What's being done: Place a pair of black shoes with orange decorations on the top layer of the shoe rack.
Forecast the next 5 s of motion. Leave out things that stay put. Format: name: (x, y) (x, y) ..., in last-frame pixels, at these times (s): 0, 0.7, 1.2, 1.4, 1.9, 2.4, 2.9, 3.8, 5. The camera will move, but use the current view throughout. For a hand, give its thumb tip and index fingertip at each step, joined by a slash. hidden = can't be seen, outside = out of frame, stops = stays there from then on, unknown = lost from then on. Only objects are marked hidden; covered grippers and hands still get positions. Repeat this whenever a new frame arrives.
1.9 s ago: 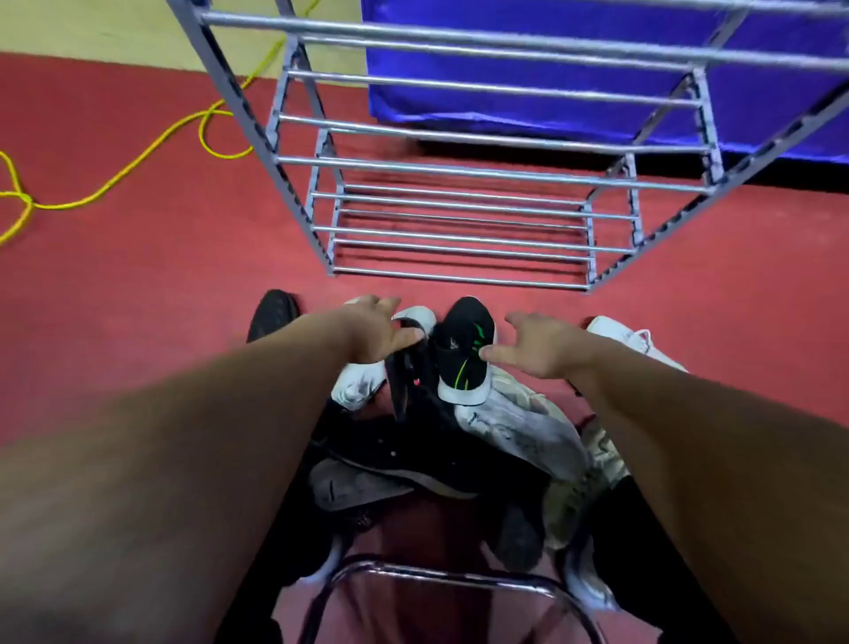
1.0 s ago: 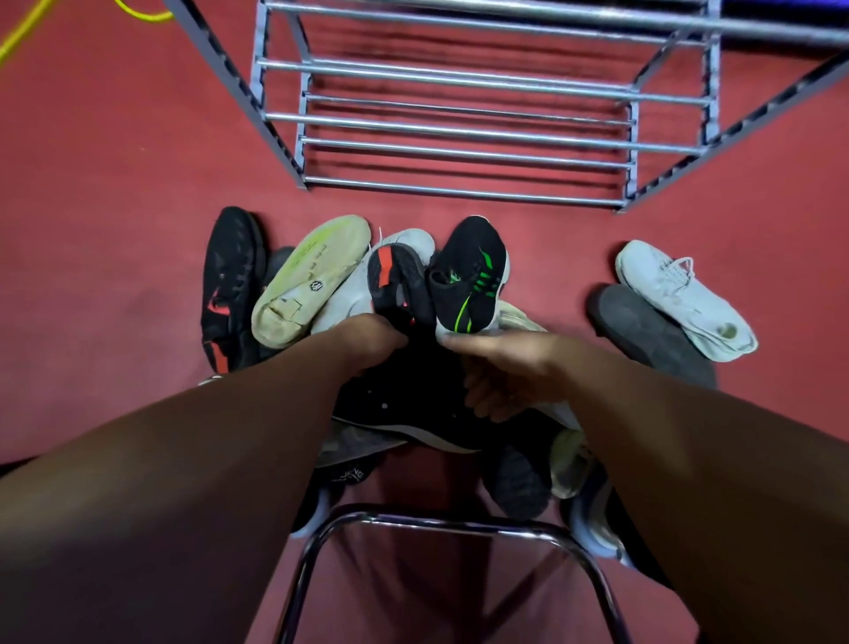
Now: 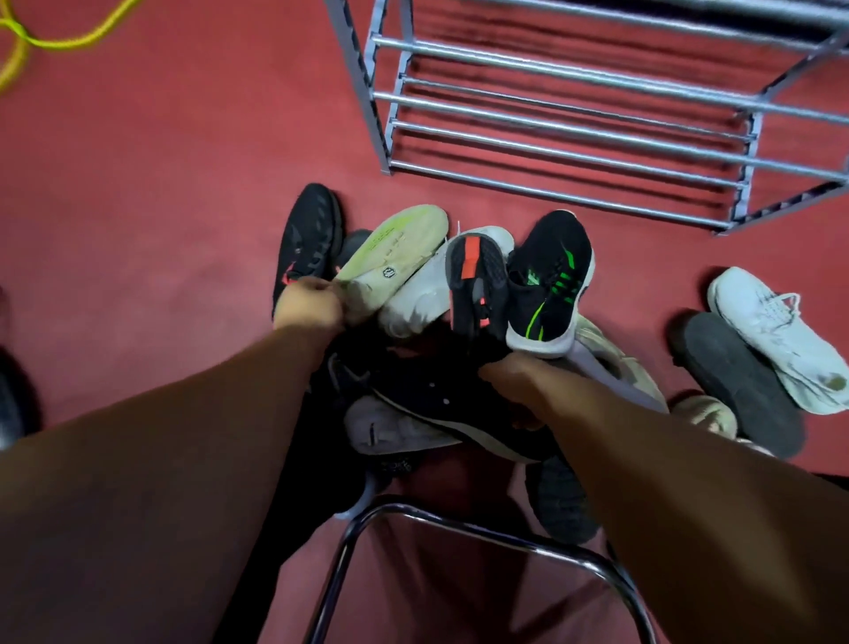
black shoe with orange stripes: (309, 250) (260, 261) (264, 257) (269, 256) (260, 261) (43, 302) hidden hidden hidden
black shoe with orange stripes: (476, 295) (468, 296) (468, 296) (467, 295) (443, 308) (520, 368) outside hidden hidden
left hand: (338, 297)/(343, 303) (277, 320)/(278, 326) (291, 316)/(288, 317) (292, 310)/(297, 312) (283, 284)/(287, 289) (159, 242)/(169, 247) unknown
right hand: (479, 371)/(486, 390) (475, 378)/(487, 380) (502, 379)/(513, 382) (492, 379)/(502, 384) (445, 399)/(444, 398) (575, 363)/(551, 351) unknown

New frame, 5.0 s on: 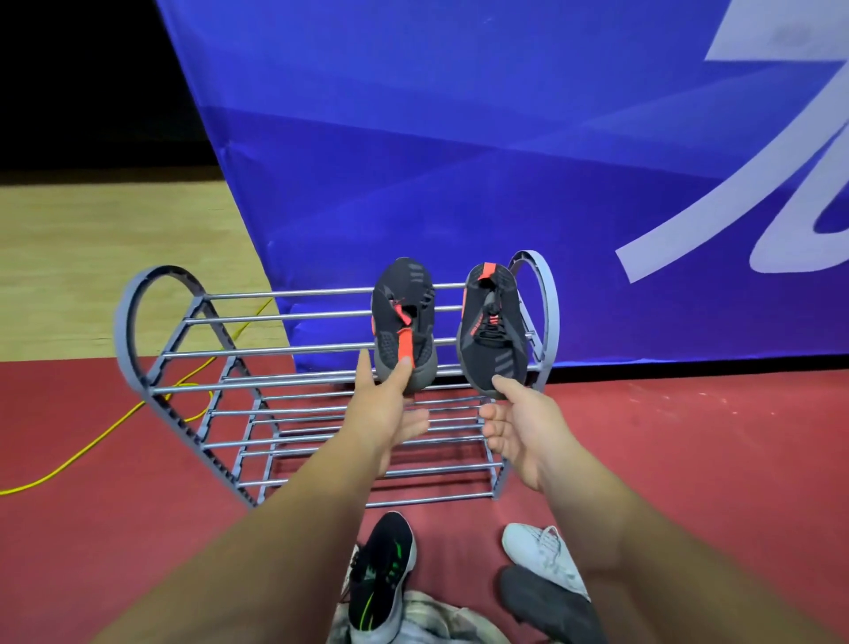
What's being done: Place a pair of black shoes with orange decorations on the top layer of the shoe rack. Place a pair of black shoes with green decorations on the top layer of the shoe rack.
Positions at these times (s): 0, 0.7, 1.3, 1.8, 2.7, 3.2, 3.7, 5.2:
black shoe with orange stripes: (403, 323) (423, 322) (373, 329) stops
black shoe with orange stripes: (492, 327) (494, 321) (478, 338) stops
black shoe with green stripes: (382, 575) (382, 575) (382, 575) (382, 575) (382, 575) (377, 576) (377, 575) (373, 599)
left hand: (412, 356)/(374, 348) (430, 354)/(408, 336) (316, 455)/(317, 458) outside outside outside outside outside
right hand: (491, 383)/(487, 393) (507, 380)/(512, 385) (482, 422)/(474, 451) (349, 548)/(356, 559) (381, 603)/(385, 615) (371, 610)/(381, 642) (360, 609)/outside (368, 601)/(380, 637)

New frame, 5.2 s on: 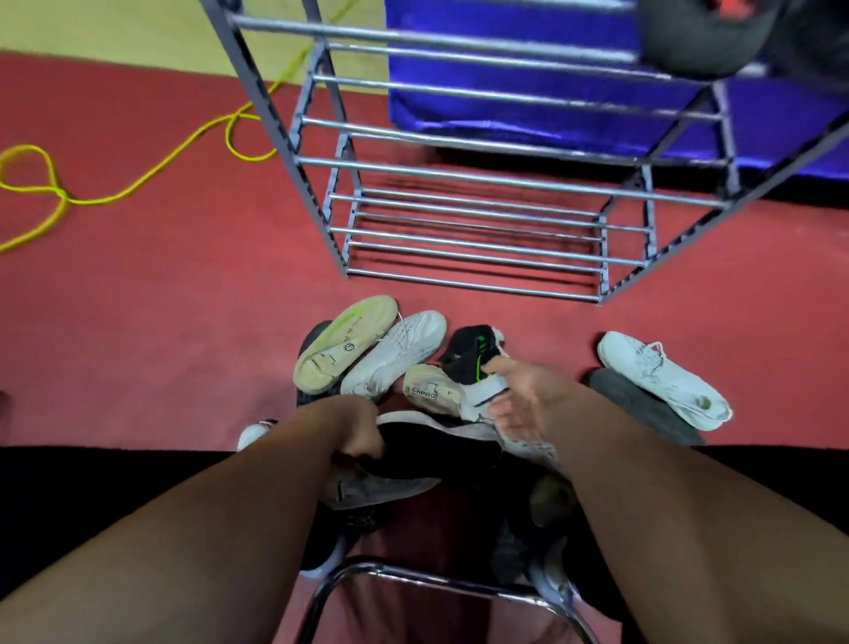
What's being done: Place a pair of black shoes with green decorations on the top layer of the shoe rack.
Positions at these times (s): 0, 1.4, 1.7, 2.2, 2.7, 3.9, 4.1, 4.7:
black shoe with green stripes: (475, 365) outside outside outside outside outside outside outside
black shoe with green stripes: (427, 446) (243, 0) outside outside outside outside outside outside
left hand: (378, 454)/(365, 451) (124, 9)/(194, 58) outside outside (322, 23)/(339, 84) outside/(296, 40) outside/(301, 52) outside

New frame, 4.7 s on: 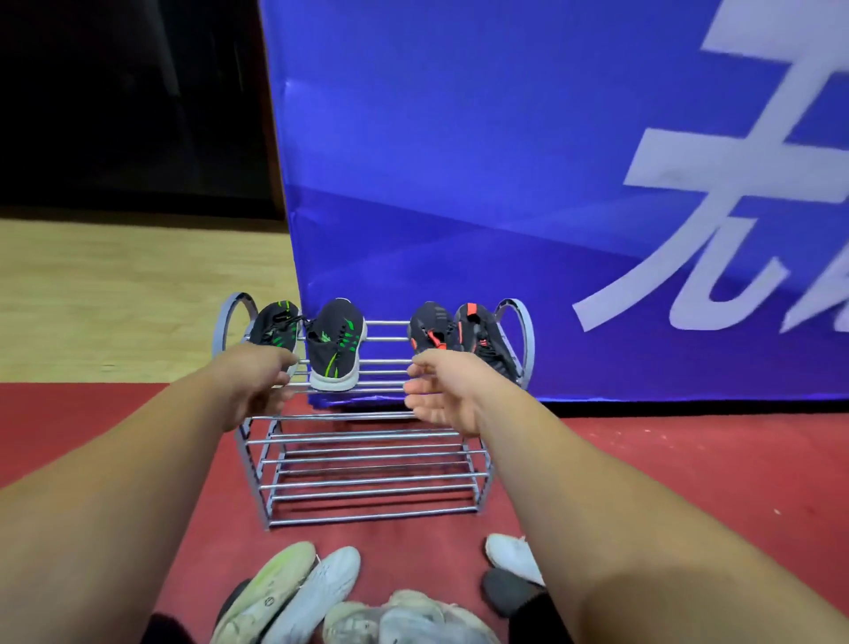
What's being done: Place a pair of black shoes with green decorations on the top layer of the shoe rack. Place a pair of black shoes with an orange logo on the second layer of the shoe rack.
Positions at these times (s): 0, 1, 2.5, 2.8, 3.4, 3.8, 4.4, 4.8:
black shoe with white mesh pattern: outside outside outside outside (278, 582) (291, 568) stops
grey-white sneaker: hidden outside outside outside (337, 628) (346, 599) stops
grey-white sneaker: (424, 627) (424, 627) (422, 640) (415, 634) (447, 628) stops
beige shoe with lime-marked sole: (265, 594) hidden (271, 571) (281, 574) stops
left hand: (292, 361)/(293, 367) (393, 490)/(389, 502) outside (301, 618)/(297, 609) (278, 540)/(271, 549) (260, 554)/(263, 563) outside outside
right hand: (414, 360)/(409, 376) (475, 473)/(475, 484) (396, 600)/(402, 604) (373, 596)/(376, 605) (344, 589)/(348, 582) (382, 629)/(380, 630) outside outside

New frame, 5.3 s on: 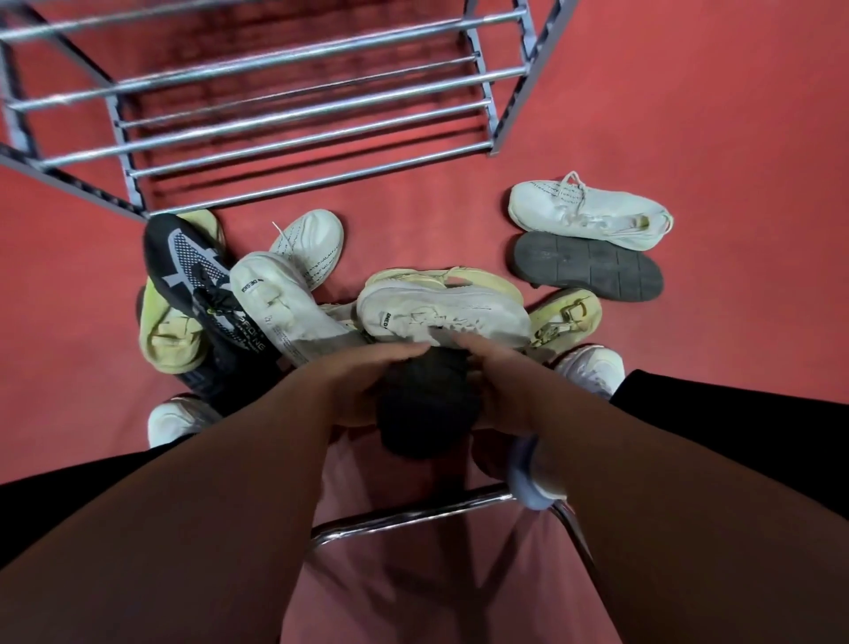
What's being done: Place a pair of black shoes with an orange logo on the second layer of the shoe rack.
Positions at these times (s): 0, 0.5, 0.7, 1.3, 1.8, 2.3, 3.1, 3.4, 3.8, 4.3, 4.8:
black shoe with orange logo: (586, 267) (586, 267) (586, 267) (586, 267) (593, 269) (560, 264) (560, 249) (519, 235) (243, 265) (255, 267) (264, 254)
black shoe with orange logo: (206, 376) (206, 376) (206, 376) (206, 376) (206, 376) (206, 376) (206, 376) (206, 376) (206, 376) (206, 376) (132, 343)
black shoe with white mesh pattern: (428, 398) (484, 276) (488, 297) (451, 264) (441, 266) (435, 275) (453, 255) stops
left hand: (434, 356)/(445, 377) (428, 283)/(417, 348) (440, 298)/(401, 350) (429, 237)/(435, 259) (442, 257)/(439, 257) (414, 238)/(396, 260) (424, 207)/(410, 223) (433, 211)/(427, 222) (237, 270)/(255, 262) (153, 370)/(157, 366) (184, 400)/(193, 367)
right hand: (441, 339)/(435, 372) (468, 331)/(446, 360) (477, 340)/(459, 359) (510, 269)/(508, 275) (536, 262)/(538, 242) (557, 251)/(561, 235) (560, 258)/(558, 242) (492, 164)/(482, 163) (235, 284)/(250, 286) (257, 300)/(260, 287) (256, 278)/(267, 276)

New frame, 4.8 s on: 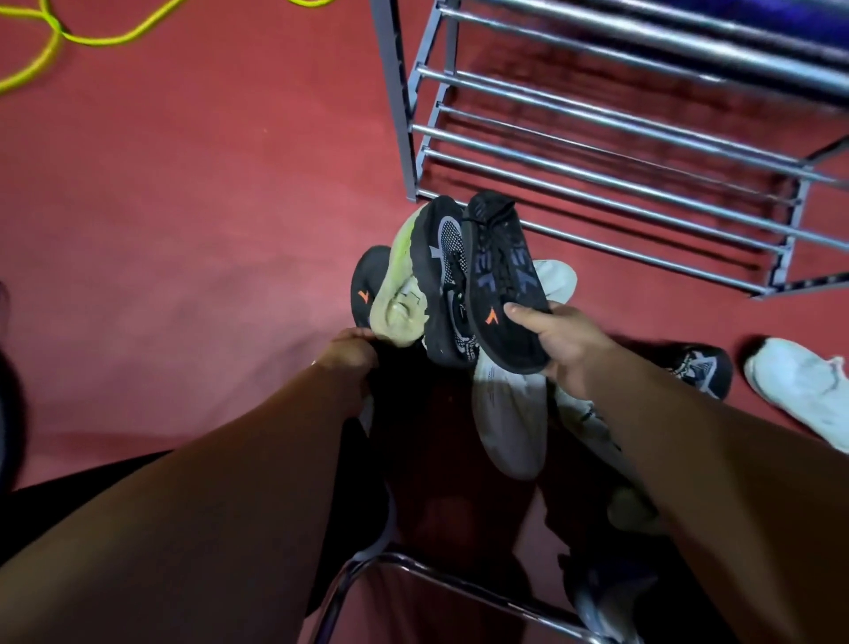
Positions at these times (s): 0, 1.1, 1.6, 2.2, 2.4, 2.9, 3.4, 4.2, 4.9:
black shoe with orange logo: (505, 281) (530, 298) outside hidden hidden outside outside outside outside
black shoe with orange logo: (370, 303) (322, 372) (437, 366) outside outside outside outside outside outside
left hand: (374, 373)/(394, 347) (336, 391)/(348, 367) (387, 358)/(400, 392) outside outside outside outside outside outside
right hand: (503, 307)/(504, 305) (530, 320)/(532, 325) outside outside outside outside outside outside outside

